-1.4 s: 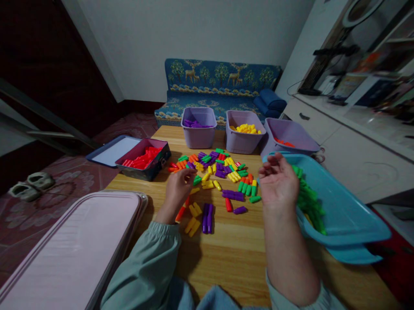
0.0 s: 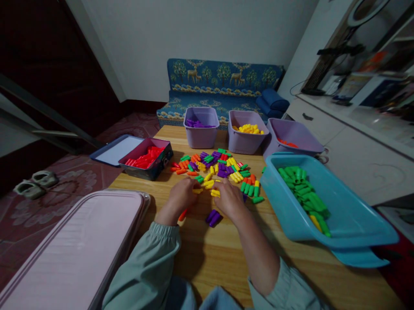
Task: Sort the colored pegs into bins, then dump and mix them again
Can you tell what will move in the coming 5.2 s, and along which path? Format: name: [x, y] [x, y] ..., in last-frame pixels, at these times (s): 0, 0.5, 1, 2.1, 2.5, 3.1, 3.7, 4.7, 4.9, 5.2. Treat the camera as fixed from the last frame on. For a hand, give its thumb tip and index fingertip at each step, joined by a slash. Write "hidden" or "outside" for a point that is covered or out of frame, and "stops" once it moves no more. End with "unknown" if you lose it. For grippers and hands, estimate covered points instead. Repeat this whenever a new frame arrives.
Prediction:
bunch of yellow pegs: [215, 193] [206, 178] [194, 181] [199, 186] [202, 187] [205, 183] hidden [202, 179] [207, 179] [207, 182]
left hand: [193, 194]/[200, 189] [203, 173]/[208, 174] [195, 171]/[198, 175] [203, 173]/[207, 173] stops
right hand: [218, 196]/[212, 190] [210, 181]/[208, 171] [234, 179]/[236, 169] [224, 189]/[222, 182] [223, 187]/[221, 182] [217, 186]/[215, 179] [224, 180]/[221, 174] [221, 184]/[216, 177] [216, 176]/[216, 172] [212, 179]/[214, 175]

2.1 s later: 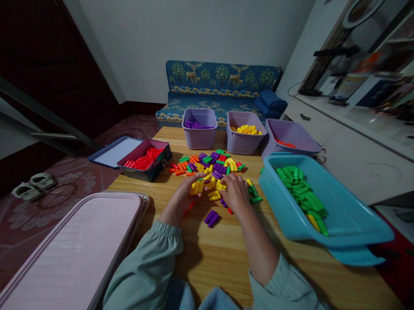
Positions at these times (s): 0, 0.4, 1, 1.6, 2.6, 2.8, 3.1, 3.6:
bunch of yellow pegs: [197, 187] [201, 188] [203, 184] hidden [200, 180] [205, 180] [205, 183] [206, 179]
right hand: [223, 190]/[221, 183] [221, 188]/[219, 183] [216, 186]/[214, 180] [222, 181]/[220, 175] [219, 185]/[214, 178] [215, 177]/[214, 173] [210, 180]/[212, 176] [213, 178]/[215, 173]

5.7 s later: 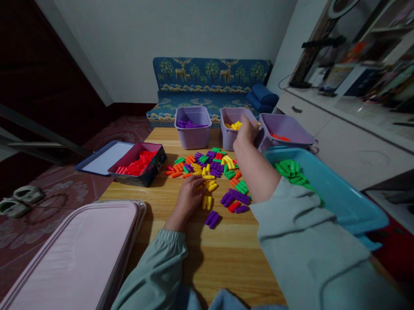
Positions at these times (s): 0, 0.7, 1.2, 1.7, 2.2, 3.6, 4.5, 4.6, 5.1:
bunch of purple pegs: [213, 220] [213, 220] [213, 220] [206, 186] [204, 187] [195, 181] stops
left hand: [204, 188]/[207, 181] [204, 188]/[208, 181] [212, 216]/[215, 208] [210, 190]/[212, 184] [208, 181]/[207, 179] [186, 167]/[199, 167] [190, 170]/[196, 169] [190, 170]/[196, 169] [193, 170]/[200, 170]
right hand: [242, 115]/[240, 115] [226, 206]/[222, 194] [217, 191]/[221, 183] [221, 180]/[222, 176] [227, 193]/[230, 189] unknown

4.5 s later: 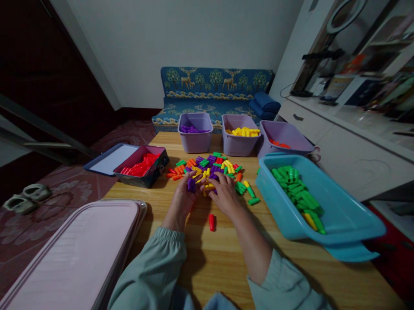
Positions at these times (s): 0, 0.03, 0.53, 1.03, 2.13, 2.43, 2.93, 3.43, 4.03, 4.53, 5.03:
bunch of purple pegs: [192, 184] [192, 184] [195, 186] [204, 190] [190, 121] [195, 128] hidden hidden hidden hidden hidden
left hand: [190, 172]/[196, 172] [190, 172]/[196, 172] [193, 173]/[199, 173] [206, 180]/[209, 175] [193, 122]/[195, 117] [196, 130]/[199, 128] [196, 128]/[195, 122] [200, 133]/[194, 121] [199, 145]/[196, 128] [203, 157]/[202, 148] [205, 184]/[205, 174]
right hand: [211, 190]/[208, 180] [211, 188]/[209, 181] [218, 187]/[215, 180] [215, 175]/[213, 175] [211, 188]/[209, 188] [211, 188]/[208, 188] [210, 188]/[208, 188] [211, 189]/[208, 188] [210, 187]/[208, 188] [210, 189]/[208, 188] [213, 184]/[211, 184]

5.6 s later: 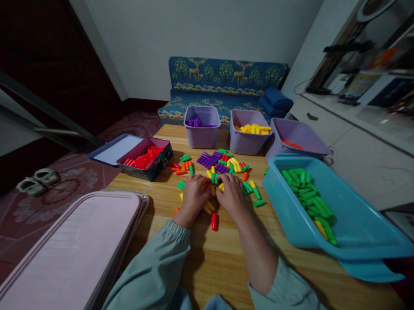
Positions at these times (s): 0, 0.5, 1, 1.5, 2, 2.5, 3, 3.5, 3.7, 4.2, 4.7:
small bunch of purple pegs: hidden hidden hidden hidden hidden hidden [204, 180] [202, 179] [203, 179] [200, 177] [200, 169]
left hand: [209, 186]/[212, 184] [192, 195]/[193, 189] [196, 205]/[196, 193] [203, 189]/[213, 178] [204, 189]/[211, 182] [204, 189]/[211, 182] [205, 180]/[208, 170] [208, 175]/[209, 172] [214, 178]/[213, 172] [208, 178]/[207, 175] [199, 164]/[201, 161]
right hand: [221, 188]/[217, 180] [218, 189]/[212, 177] [216, 190]/[210, 184] [218, 192]/[211, 182] [218, 183]/[213, 180] [218, 185]/[217, 174] [217, 177]/[217, 169] [212, 175]/[214, 173] [210, 170]/[210, 166] [207, 176]/[207, 166] [228, 172]/[221, 173]

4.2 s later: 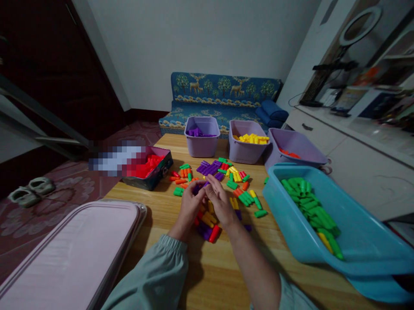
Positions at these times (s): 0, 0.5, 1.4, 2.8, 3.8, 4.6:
small bunch of purple pegs: [201, 187] [200, 178] hidden hidden hidden hidden
left hand: [208, 188]/[207, 184] [199, 174]/[202, 170] [212, 133]/[206, 131] [214, 137]/[210, 137] [235, 177]/[233, 169] [204, 176]/[194, 170]
right hand: [208, 185]/[207, 175] [229, 182]/[222, 182] [225, 183]/[219, 190] [220, 185]/[215, 192] [239, 181]/[232, 181] [230, 190]/[242, 175]

